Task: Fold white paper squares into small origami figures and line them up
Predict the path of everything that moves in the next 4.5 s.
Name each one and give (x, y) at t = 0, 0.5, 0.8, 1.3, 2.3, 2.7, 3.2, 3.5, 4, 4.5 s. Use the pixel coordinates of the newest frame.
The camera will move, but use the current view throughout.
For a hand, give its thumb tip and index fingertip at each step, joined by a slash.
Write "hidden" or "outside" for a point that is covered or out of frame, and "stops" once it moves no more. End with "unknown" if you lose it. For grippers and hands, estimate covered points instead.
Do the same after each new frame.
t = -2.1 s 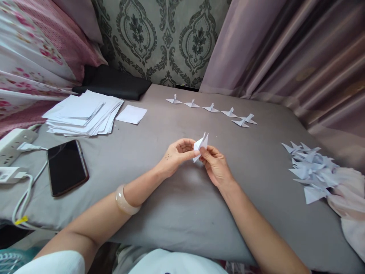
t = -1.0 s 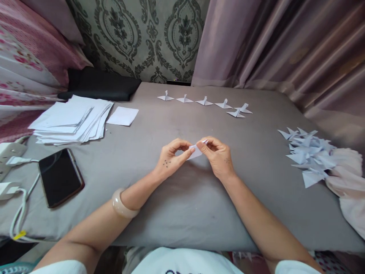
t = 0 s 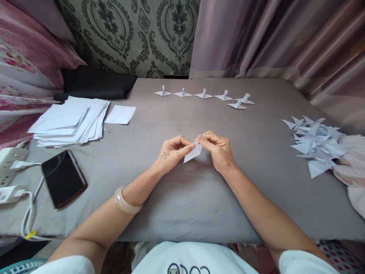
white origami figure: (193, 151) (191, 145) stops
left hand: (196, 146)/(192, 150) (191, 142)/(189, 145) (189, 141)/(188, 143) (189, 142)/(188, 142) (185, 147)/(189, 146) (186, 143)/(188, 145) (187, 143)/(186, 146) (186, 144)/(185, 146) (185, 143)/(187, 143) (182, 152)/(187, 151)
right hand: (199, 137)/(197, 144) (199, 133)/(192, 142) (193, 142)/(193, 144) (194, 142)/(195, 141) (195, 148)/(192, 148) (195, 144)/(195, 147) (195, 143)/(196, 147) (194, 143)/(196, 147) (195, 143)/(197, 144) (195, 151)/(188, 147)

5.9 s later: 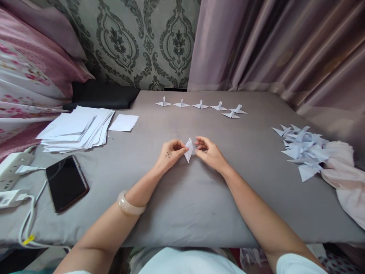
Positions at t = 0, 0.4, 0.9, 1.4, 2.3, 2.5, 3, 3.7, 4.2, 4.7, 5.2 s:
white origami figure: (189, 150) (191, 147) (190, 142) (191, 152) stops
left hand: (189, 148)/(186, 149) (190, 143)/(186, 139) (190, 144)/(190, 144) (187, 152)/(188, 153) (186, 152)/(186, 153) (186, 153)/(185, 155) (186, 152)/(184, 156) (186, 153)/(184, 152) (184, 159)/(188, 158) (173, 154)/(184, 154) (182, 159)/(190, 154)
right hand: (197, 150)/(195, 140) (193, 146)/(193, 144) (193, 146)/(196, 139) (197, 151)/(193, 153) (193, 151)/(193, 154) (193, 151)/(194, 155) (192, 152)/(195, 155) (193, 152)/(196, 153) (195, 156)/(188, 155) (198, 158)/(188, 156) (203, 156)/(190, 154)

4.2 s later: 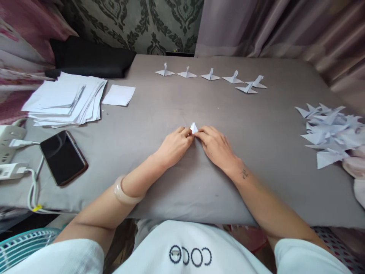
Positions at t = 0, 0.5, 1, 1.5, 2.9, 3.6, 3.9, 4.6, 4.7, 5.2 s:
left hand: (188, 140)/(193, 140) (176, 134)/(188, 135) (186, 140)/(196, 135) (186, 136)/(194, 136) (196, 132)/(195, 132) (197, 133)/(193, 136) (198, 132)/(197, 133) (195, 131)/(193, 133) (195, 132)/(194, 133) (186, 132)/(194, 126)
right hand: (201, 138)/(193, 136) (204, 139)/(193, 138) (211, 138)/(195, 135) (204, 139)/(196, 140) (202, 135)/(200, 133) (204, 137)/(201, 138) (203, 134)/(202, 135) (203, 132)/(203, 134) (203, 132)/(203, 134) (218, 130)/(214, 122)

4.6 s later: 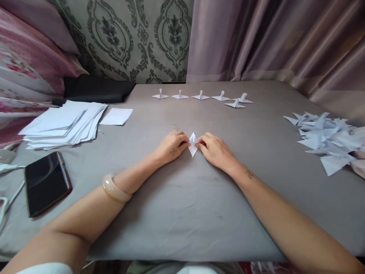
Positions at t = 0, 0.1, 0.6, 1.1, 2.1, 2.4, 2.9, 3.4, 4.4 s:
left hand: (189, 144)/(188, 146) (189, 144)/(188, 146) (181, 145)/(188, 139) (186, 143)/(189, 136) (196, 141)/(197, 143) stops
right hand: (197, 144)/(198, 146) (198, 144)/(198, 146) (212, 141)/(207, 134) (211, 139)/(208, 133) (199, 137)/(197, 142) (194, 134)/(196, 142) (195, 138)/(196, 142) (195, 139)/(198, 143) (199, 140)/(199, 138)

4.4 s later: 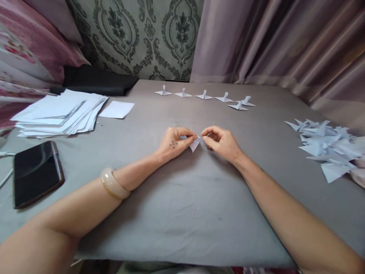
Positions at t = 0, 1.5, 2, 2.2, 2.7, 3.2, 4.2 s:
left hand: (196, 137)/(198, 140) (185, 141)/(189, 140) (196, 143)/(195, 140) (197, 142)/(197, 142) stops
right hand: (202, 138)/(201, 137) (201, 142)/(197, 142) (199, 143)/(196, 145) (199, 143)/(198, 142) (201, 143)/(197, 145) (196, 138)/(197, 144) (201, 143)/(203, 145)

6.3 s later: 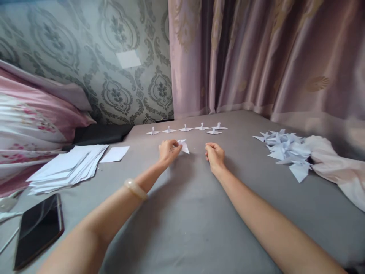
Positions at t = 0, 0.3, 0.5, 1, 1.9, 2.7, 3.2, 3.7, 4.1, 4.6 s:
white origami figure: (184, 146) (194, 133) stops
left hand: (180, 146)/(179, 149) (193, 134)/(192, 136) (196, 133)/(193, 134) (195, 133)/(192, 134) (196, 133)/(192, 133) (191, 131)/(185, 135) (116, 150)/(118, 151) (119, 155)/(116, 154) (122, 156)/(115, 153) (106, 150)/(110, 150)

